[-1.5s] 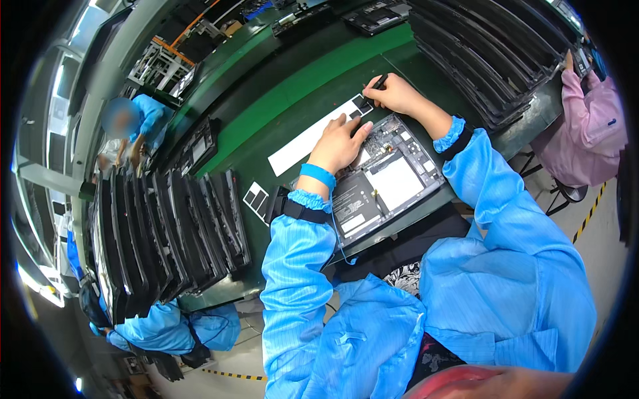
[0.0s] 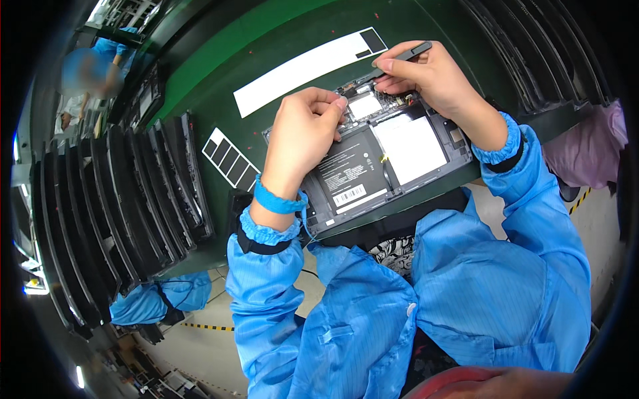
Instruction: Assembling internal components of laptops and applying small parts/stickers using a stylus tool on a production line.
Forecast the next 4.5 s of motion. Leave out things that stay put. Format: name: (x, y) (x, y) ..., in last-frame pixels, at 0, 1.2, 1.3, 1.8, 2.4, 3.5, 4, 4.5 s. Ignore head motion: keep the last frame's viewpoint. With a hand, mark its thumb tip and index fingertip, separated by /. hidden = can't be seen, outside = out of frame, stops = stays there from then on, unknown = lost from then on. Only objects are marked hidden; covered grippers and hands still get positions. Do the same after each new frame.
black tweezers: (397, 60) (396, 69) (394, 69) (407, 46) (233, 109) (358, 78) (350, 86) (350, 87)
left hand: (341, 101)/(336, 106) (352, 94)/(337, 110) (352, 95)/(332, 113) (304, 128)/(293, 138) (268, 157)/(227, 150) (278, 176)/(269, 162) (310, 160)/(298, 146) (343, 154)/(316, 128)
right hand: (383, 63)/(375, 63) (380, 73)/(376, 72) (378, 73)/(374, 73) (396, 41)/(389, 44) (227, 122)/(232, 117) (343, 82)/(337, 82) (337, 92)/(332, 89) (337, 92)/(332, 89)

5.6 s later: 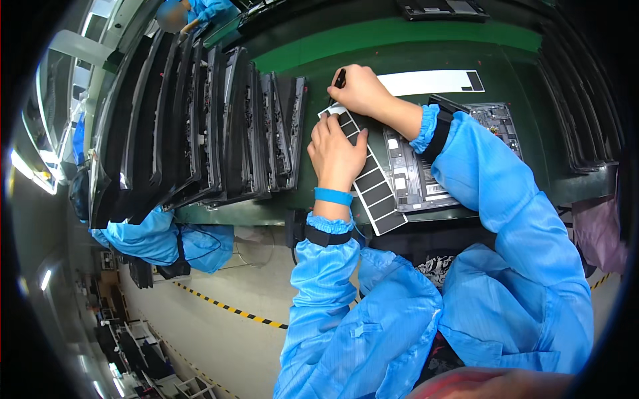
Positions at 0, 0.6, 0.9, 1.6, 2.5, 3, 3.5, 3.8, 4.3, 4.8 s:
black tweezers: (338, 83) (338, 90) (388, 53) (513, 105) (512, 110) (520, 100) hidden hidden hidden hidden
open laptop chassis with battery: (451, 158) (451, 158) (451, 158) (451, 158) (451, 158) (451, 158) (454, 147) (429, 64) (292, 35) (274, 41)
open laptop chassis with battery: (441, 9) (441, 9) (441, 9) (441, 9) (441, 9) (441, 9) (441, 9) (441, 9) (441, 9) (378, 8)
left hand: (362, 131)/(333, 116) (362, 132)/(332, 114) (356, 128)/(335, 116) (486, 184)/(495, 158) (488, 186)/(498, 153) (490, 175)/(490, 132) (404, 187)/(394, 164) (359, 161)/(342, 133) (375, 178)/(358, 150) (370, 180)/(351, 154)
right hand: (332, 89)/(336, 88) (327, 98)/(327, 91) (366, 61)/(363, 62) (506, 102)/(501, 104) (503, 107)/(499, 106) (508, 96)/(499, 92) (511, 147)/(512, 125) (499, 54)/(496, 38) (331, 20)/(331, 16) (415, 4)/(430, 4)

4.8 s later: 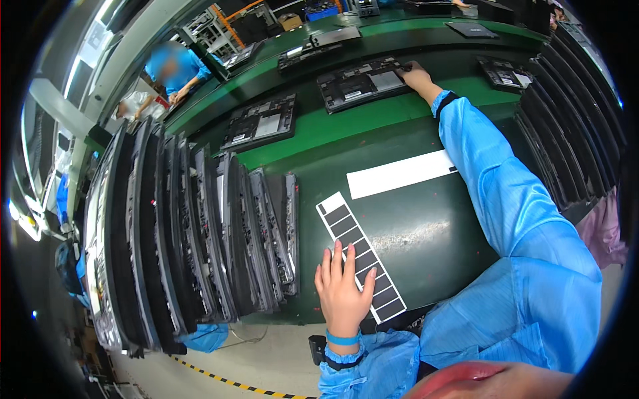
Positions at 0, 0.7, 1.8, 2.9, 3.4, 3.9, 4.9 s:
black tweezers: hidden hidden (470, 141) (488, 146) (490, 178) (491, 180) (487, 183)
open laptop chassis with battery: (364, 84) (449, 148) (459, 239) stops
left hand: (370, 271)/(350, 248) (353, 270)/(333, 243) (442, 168)/(431, 153) (436, 174)/(431, 158) (451, 196)/(434, 208) (451, 192)/(442, 201) (449, 194)/(438, 201)
right hand: (394, 69)/(407, 66) (468, 103)/(466, 87) (462, 140)/(458, 147) (484, 142)/(476, 138) (489, 172)/(479, 171) (489, 174)/(479, 174) (482, 179)/(475, 178)

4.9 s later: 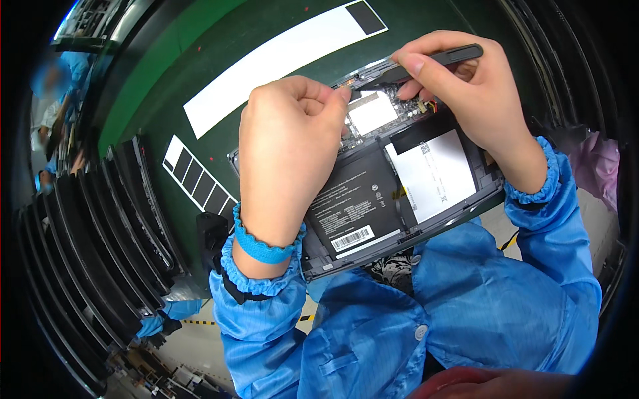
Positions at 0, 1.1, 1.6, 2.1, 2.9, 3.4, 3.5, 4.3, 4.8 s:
black tweezers: (423, 66) (421, 66) (420, 62) (435, 36) (182, 117) (182, 73) (232, 58) (359, 97) (352, 98)
left hand: (342, 93)/(328, 107) (346, 93)/(329, 106) (356, 91)/(326, 112) (272, 128)/(260, 150) (248, 187)/(207, 170) (227, 176)/(195, 154) (213, 169)/(186, 146) (284, 178)/(281, 177) (330, 198)/(316, 157)
right hand: (409, 59)/(394, 57) (412, 61)/(399, 56) (401, 62)/(392, 58) (412, 27)/(401, 34) (177, 127)/(183, 122) (155, 99)/(166, 92) (203, 64)/(216, 61) (342, 95)/(333, 91) (338, 99)/(329, 91)

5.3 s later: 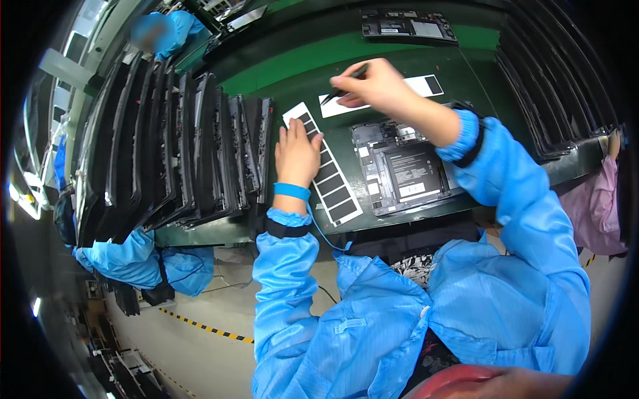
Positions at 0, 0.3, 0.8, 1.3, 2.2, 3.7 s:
black tweezers: (344, 84) (328, 91) (329, 93) (326, 95) (432, 78) (474, 105)
left hand: (318, 137)/(296, 120) (324, 140)/(302, 122) (321, 140)/(304, 124) (319, 139)/(303, 122) (304, 137)/(297, 118) (452, 171)/(462, 149)
right hand: (334, 81)/(338, 86) (316, 98)/(320, 100) (318, 99)/(323, 101) (317, 100)/(320, 101) (427, 73)/(420, 74) (471, 97)/(468, 100)

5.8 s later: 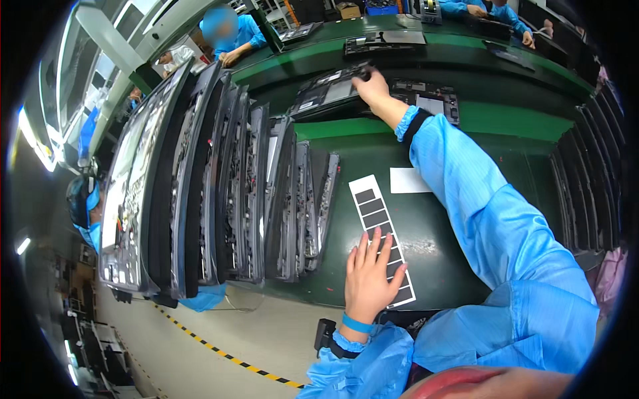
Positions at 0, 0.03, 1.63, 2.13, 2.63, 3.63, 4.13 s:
open laptop chassis with battery: (329, 92) (323, 97) (293, 109) stops
open laptop chassis with battery: (425, 102) (425, 102) (379, 105) (380, 108) (392, 104) (477, 242) (472, 244)
left hand: (402, 264)/(387, 237) (402, 265)/(387, 237) (404, 179)/(382, 160) (365, 131)/(356, 103) (371, 115)/(362, 106) (437, 271)/(418, 244) (449, 181)/(438, 152)
right hand: (356, 83)/(364, 74) (347, 86)/(354, 76) (421, 104)/(429, 92) (419, 113)/(422, 99) (438, 105)/(444, 100) (529, 244)/(534, 223) (525, 237)/(530, 221)

